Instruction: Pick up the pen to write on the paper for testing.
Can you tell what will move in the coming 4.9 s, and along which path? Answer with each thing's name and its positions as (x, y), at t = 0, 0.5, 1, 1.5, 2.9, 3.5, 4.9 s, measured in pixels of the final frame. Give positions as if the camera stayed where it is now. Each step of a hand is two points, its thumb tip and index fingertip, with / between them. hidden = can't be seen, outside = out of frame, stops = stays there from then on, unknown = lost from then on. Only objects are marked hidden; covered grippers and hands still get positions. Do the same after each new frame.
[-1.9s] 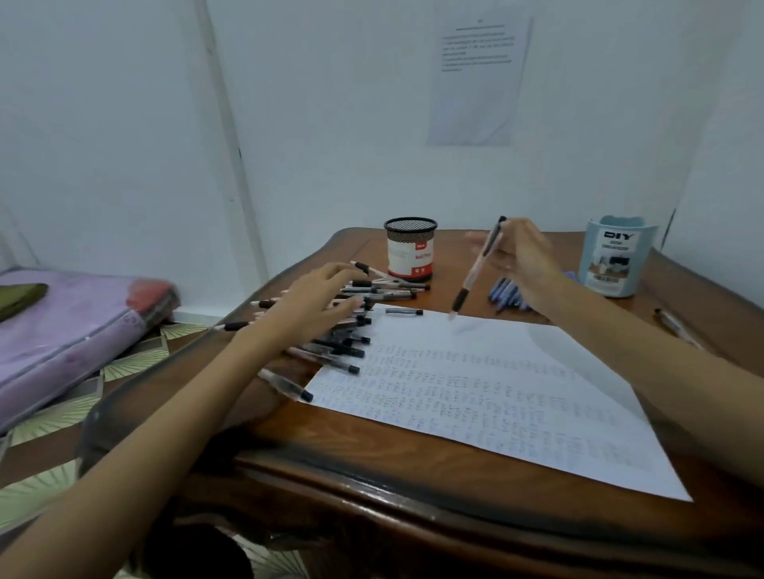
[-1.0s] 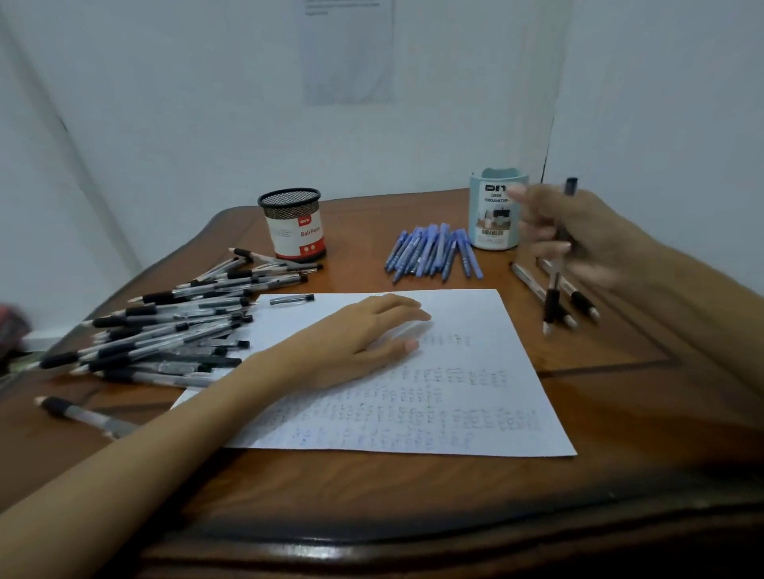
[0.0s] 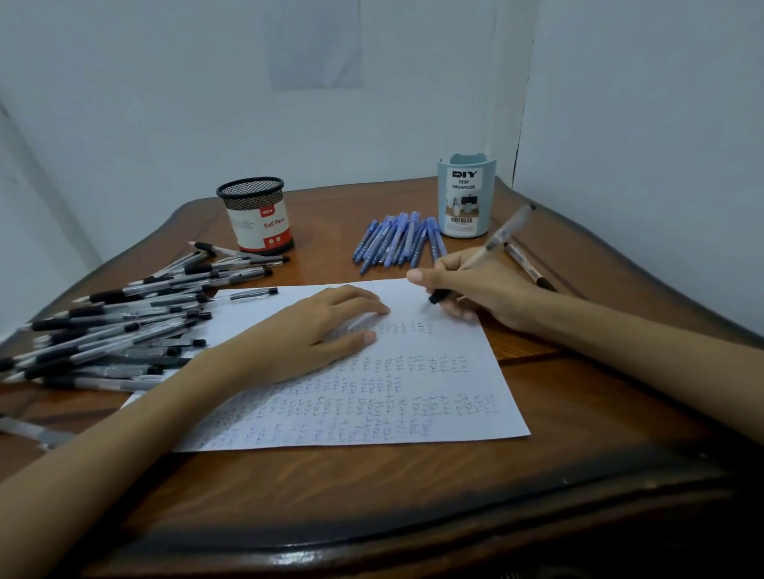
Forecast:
clear pen with black grip: (480, 255) (462, 254) (461, 253) (462, 252) (461, 262) (507, 244) (517, 277)
left hand: (379, 331)/(397, 309) (378, 331)/(397, 309) (377, 332)/(396, 308) (377, 332)/(396, 308) (378, 330)/(396, 307) (377, 331)/(396, 307) (81, 347)/(82, 325)
right hand: (407, 269)/(427, 294) (406, 275)/(443, 295) (416, 271)/(443, 294) (418, 269)/(443, 291) (439, 218)/(424, 239) (469, 218)/(475, 221) (153, 330)/(154, 309)

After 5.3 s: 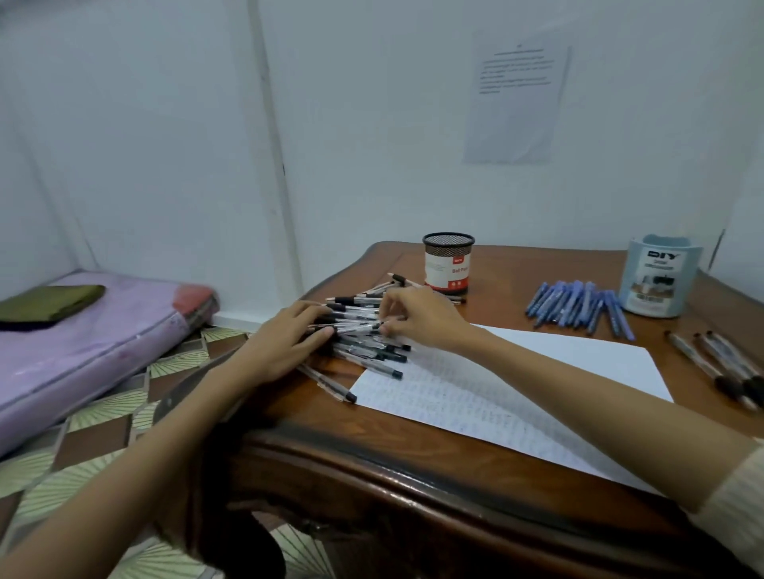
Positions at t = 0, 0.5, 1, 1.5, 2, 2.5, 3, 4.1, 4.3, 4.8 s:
clear pen with black grip: (356, 326) (584, 277) (654, 336) (676, 314) (685, 326) (656, 327) (657, 327) (659, 319) (658, 322) (690, 324)
left hand: (337, 326)/(332, 313) (483, 328)/(487, 314) (571, 368)/(581, 345) stops
right hand: (376, 323)/(380, 314) (611, 254)/(603, 260) (645, 298)/(643, 285) (648, 291)/(652, 289) (605, 317)/(595, 338) (596, 349)/(637, 363) (599, 352)/(637, 363) (606, 347)/(639, 357) (605, 346)/(637, 358) (645, 283)/(636, 301)

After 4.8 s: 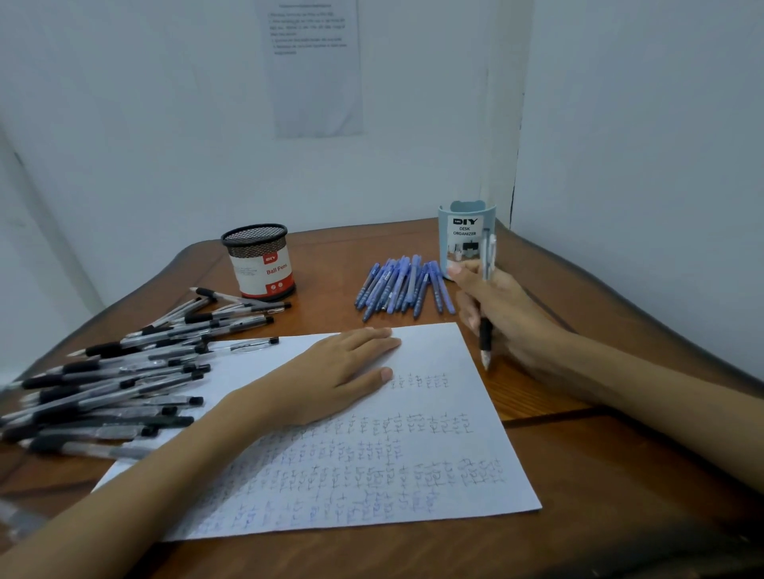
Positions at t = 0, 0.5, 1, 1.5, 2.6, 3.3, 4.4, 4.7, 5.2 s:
clear pen with black grip: (487, 298) (471, 307) (532, 308) (532, 338) hidden hidden hidden hidden hidden
dark green pen: (146, 420) (146, 420) (146, 420) (146, 420) (138, 422) (425, 280) (441, 306) (447, 303) (445, 299)
left hand: (393, 367)/(405, 333) (393, 368)/(405, 333) (392, 369)/(406, 333) (383, 362)/(393, 334) (43, 444)/(83, 388) (353, 367)/(364, 335) (389, 370)/(397, 336) stops
right hand: (447, 259)/(444, 278) (438, 280)/(445, 290) (495, 286)/(511, 269) (460, 292)/(456, 279) (144, 417)/(160, 412) (434, 262)/(418, 277) (406, 340)/(442, 355) (407, 330)/(437, 352) (410, 332)/(439, 347)

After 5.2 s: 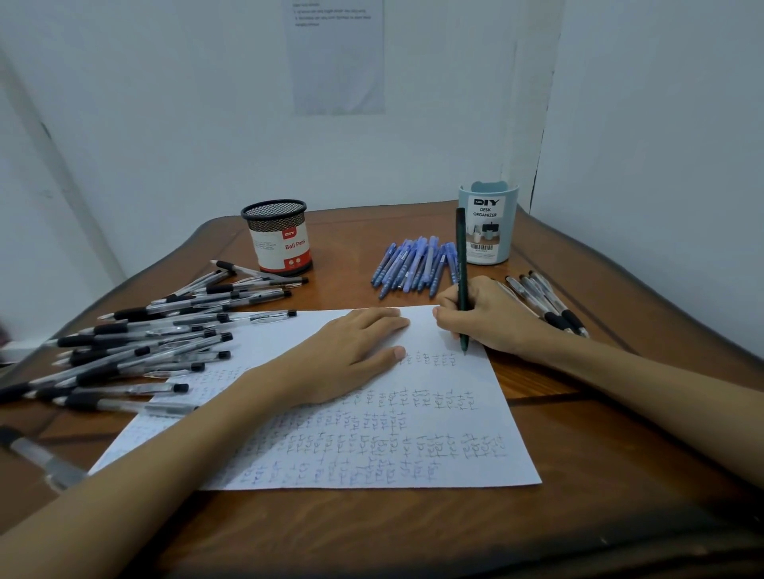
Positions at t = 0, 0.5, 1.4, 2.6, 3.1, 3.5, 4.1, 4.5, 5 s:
dark green pen: (462, 279) (465, 275) (266, 357) outside outside hidden hidden hidden hidden
clear pen with black grip: hidden hidden hidden hidden hidden (86, 362) (103, 316) (366, 228) (480, 264)
left hand: (405, 346)/(414, 313) (405, 346)/(414, 312) (82, 343)/(113, 317) outside outside outside outside/(13, 326) (196, 288)/(220, 269) (397, 327)/(400, 306)
right hand: (427, 310)/(455, 325) (420, 301)/(451, 325) (166, 408)/(138, 414) outside outside (74, 383)/(96, 358) (120, 299)/(112, 279) (406, 190)/(391, 207) (478, 267)/(480, 254)

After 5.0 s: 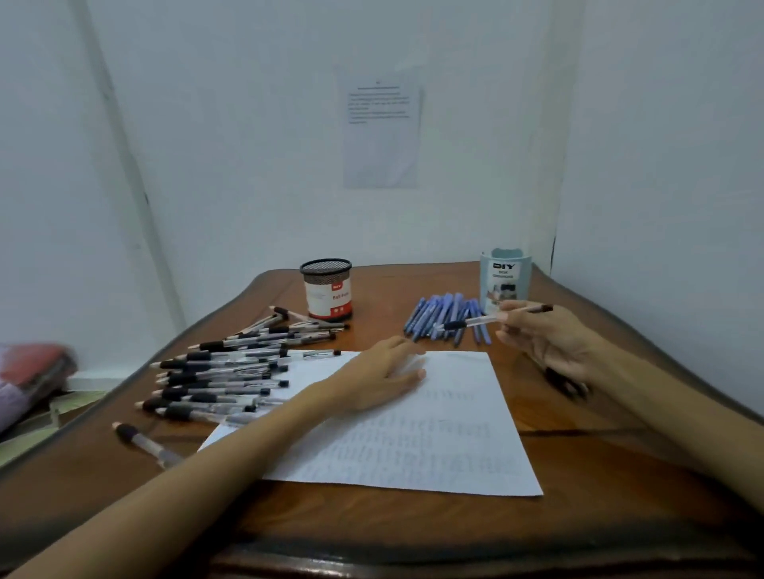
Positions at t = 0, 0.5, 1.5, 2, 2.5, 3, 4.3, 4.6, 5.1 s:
clear pen with black grip: (495, 318) (504, 340) (498, 330) (521, 333) (505, 332) (496, 336) (502, 330) (515, 316) (525, 347)
right hand: (493, 320)/(495, 310) (499, 307)/(505, 283) (501, 308)/(476, 319) (475, 327)/(465, 336) (462, 349)/(489, 369) (456, 358)/(481, 378) (462, 352)/(487, 373) (468, 321)/(481, 354) (502, 293)/(482, 313)

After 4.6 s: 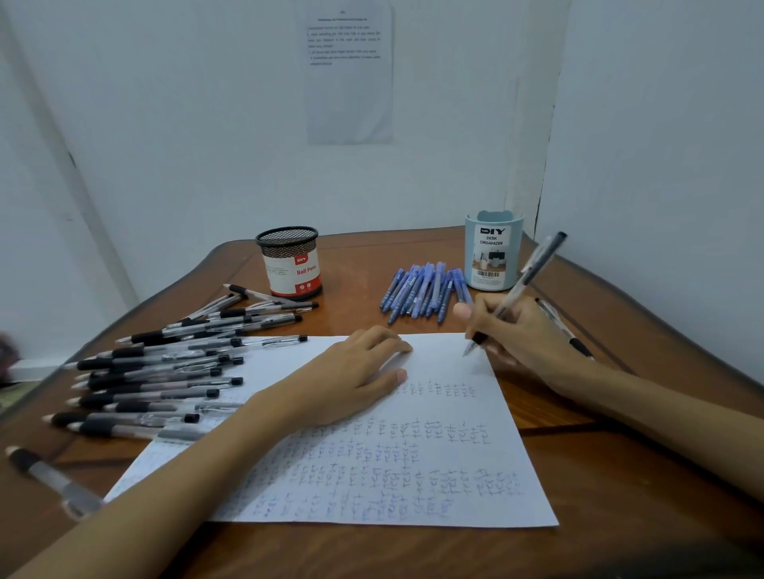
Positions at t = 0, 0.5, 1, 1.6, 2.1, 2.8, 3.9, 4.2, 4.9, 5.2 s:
clear pen with black grip: (516, 293) (530, 327) (562, 278) (589, 327) (553, 325) stops
clear pen with black grip: hidden hidden hidden hidden hidden (279, 296) (532, 334) (508, 318) (533, 324) (549, 331)
left hand: (409, 368)/(418, 343) (411, 368)/(418, 342) (410, 369)/(419, 341) (408, 370)/(418, 343) (322, 310)/(317, 290) (227, 304)/(221, 292) (432, 392)/(444, 362) (431, 391)/(443, 365) stops
right hand: (456, 299)/(472, 337) (496, 263)/(471, 288) (522, 247)/(509, 259) (547, 300)/(553, 300) (365, 283)/(354, 282) (301, 292)/(303, 284) (518, 282)/(511, 263) (502, 314)/(501, 262) (470, 357)/(479, 357) (473, 373)/(494, 372)

